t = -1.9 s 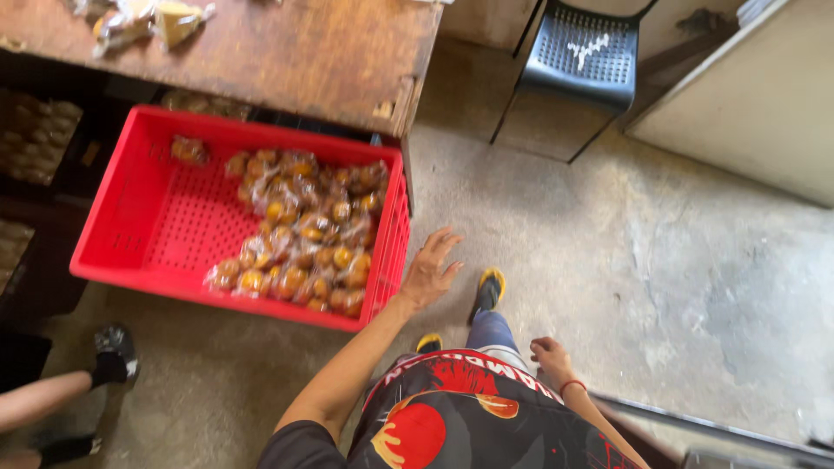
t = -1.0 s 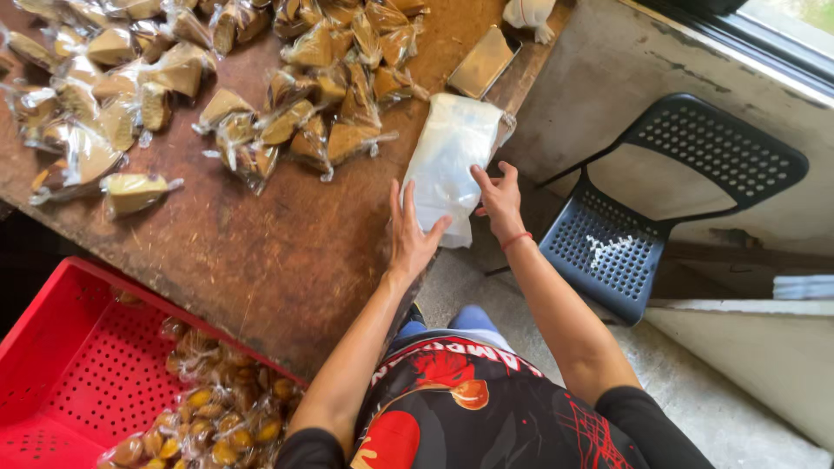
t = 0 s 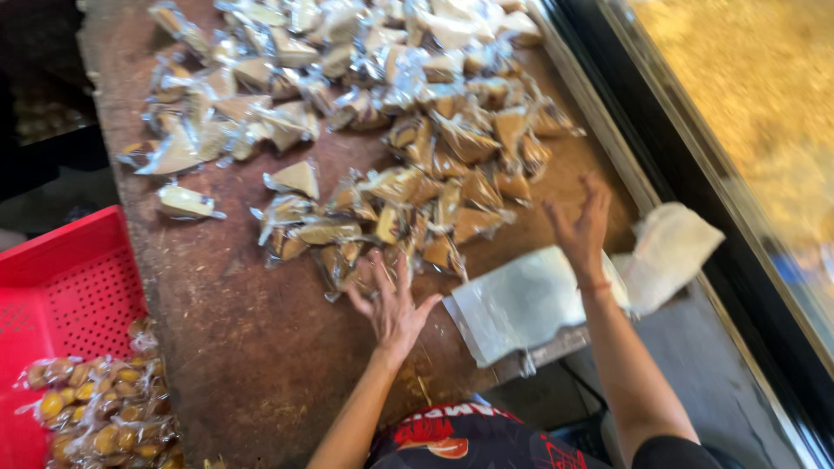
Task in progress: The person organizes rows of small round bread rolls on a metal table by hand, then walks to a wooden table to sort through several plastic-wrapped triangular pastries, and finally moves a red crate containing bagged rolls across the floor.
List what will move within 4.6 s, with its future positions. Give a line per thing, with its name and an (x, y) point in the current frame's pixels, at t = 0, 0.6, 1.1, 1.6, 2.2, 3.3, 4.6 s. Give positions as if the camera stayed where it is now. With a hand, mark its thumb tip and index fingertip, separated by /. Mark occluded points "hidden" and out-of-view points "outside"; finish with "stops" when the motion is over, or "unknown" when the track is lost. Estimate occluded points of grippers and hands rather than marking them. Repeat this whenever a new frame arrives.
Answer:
pile of wrapped triangular pastries: (365, 124) (364, 104) (315, 51) (280, 25) (262, 16) (190, 69) outside
wrapped pale yellow cake wedge: (186, 202) (186, 202) (186, 202) (186, 202) (186, 202) (186, 202) (192, 126)
wrapped brown triangular pastry: (550, 120) (550, 120) (550, 120) (550, 120) (516, 49) hidden hidden
wrapped marbled triangular pastry: hidden hidden (411, 180) (411, 180) (411, 180) (411, 180) (280, 84)
left hand: (439, 300)/(399, 255) (413, 211)/(352, 158) (367, 101)/(311, 42) (326, 39)/outside (326, 228)/(254, 202) (304, 87)/(252, 55) (222, 141)/(143, 102)
right hand: (551, 204)/(584, 180) (449, 91)/(479, 73) (398, 7)/outside outside (481, 49)/(520, 10) (429, 37)/(436, 41) (272, 124)/(259, 94)

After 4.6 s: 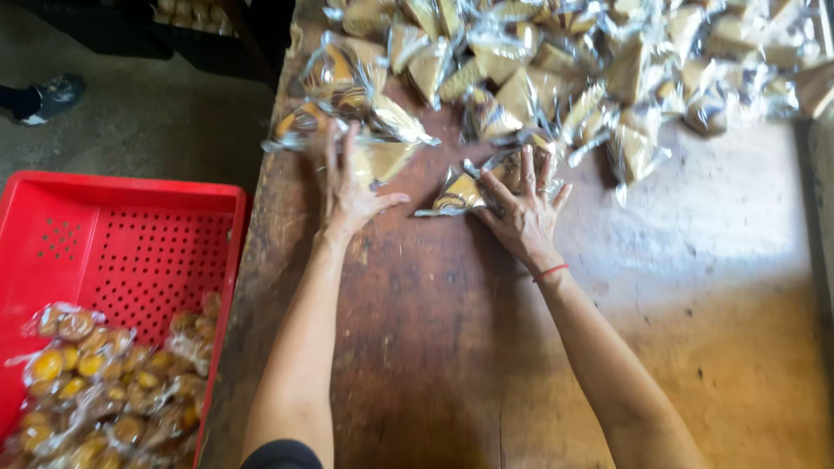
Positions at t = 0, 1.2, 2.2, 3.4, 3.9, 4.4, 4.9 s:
red crate of bagged golden rolls: (115, 319) (115, 319) (115, 319) (2, 417) outside outside outside
pile of wrapped triangular pastries: (547, 72) (390, 367) hidden hidden hidden hidden hidden
left hand: (408, 204)/(352, 123) outside outside outside outside outside outside
right hand: (475, 213)/(484, 173) outside outside outside outside (164, 465)/(200, 457) outside

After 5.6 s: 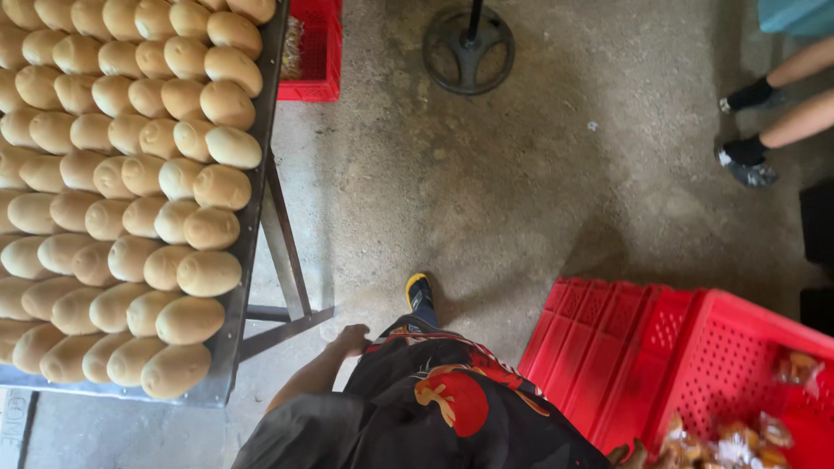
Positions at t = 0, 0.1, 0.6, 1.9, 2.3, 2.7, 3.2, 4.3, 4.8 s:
left hand: (382, 339)/(373, 323) (389, 305)/(385, 290) (392, 184)/(384, 176) (299, 70)/(290, 83) (197, 226)/(182, 261) (106, 304)/(79, 341) (107, 309)/(80, 346) (260, 89)/(254, 77) (258, 85)/(256, 69)
right hand: (640, 427)/(648, 418) (625, 388)/(638, 382) (518, 177)/(514, 169) outside (355, 22)/(358, 29) (353, 80)/(355, 83) (348, 95)/(350, 97) outside unknown

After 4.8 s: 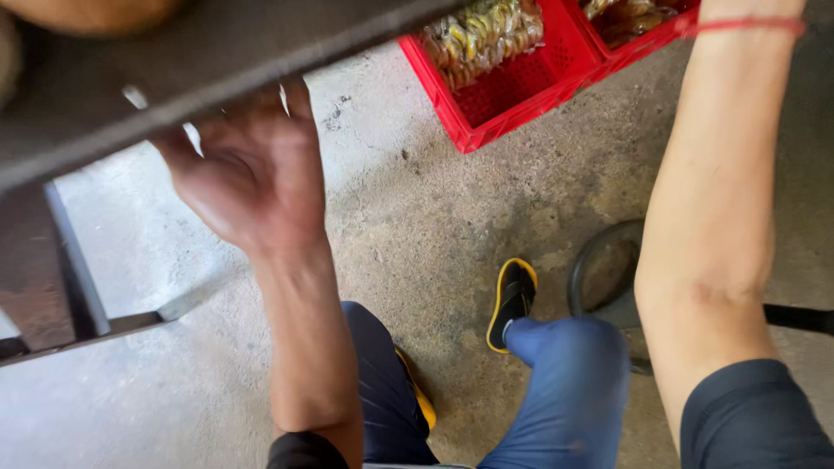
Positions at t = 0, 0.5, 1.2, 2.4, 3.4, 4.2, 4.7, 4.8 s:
red crate of wrapped flat pastries: (502, 59) (502, 59) (490, 20) (461, 174) (471, 183) (473, 172) stops
left hand: (143, 100)/(160, 67) (110, 91)/(123, 46) (209, 97)/(224, 52) (409, 221)/(394, 202) (398, 180)/(384, 176) (402, 177)/(380, 165) stops

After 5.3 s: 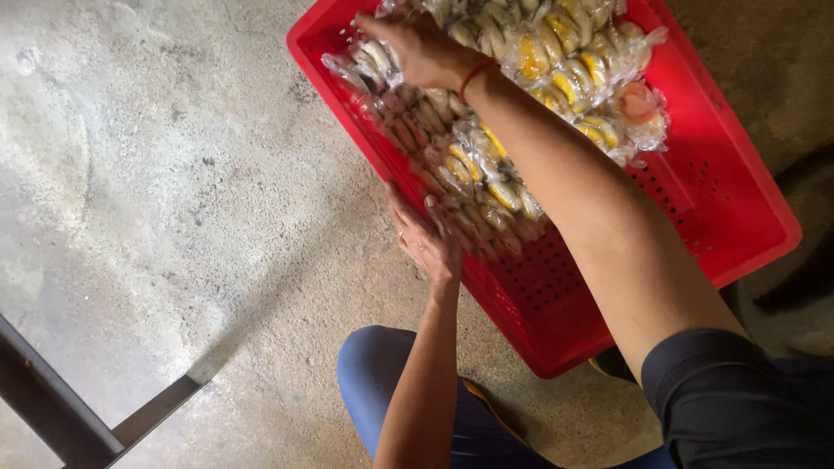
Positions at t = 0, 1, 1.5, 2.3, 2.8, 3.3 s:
small bag of round flat pastries: (450, 72) (450, 72) (450, 72) (444, 62) (422, 77) (439, 88)

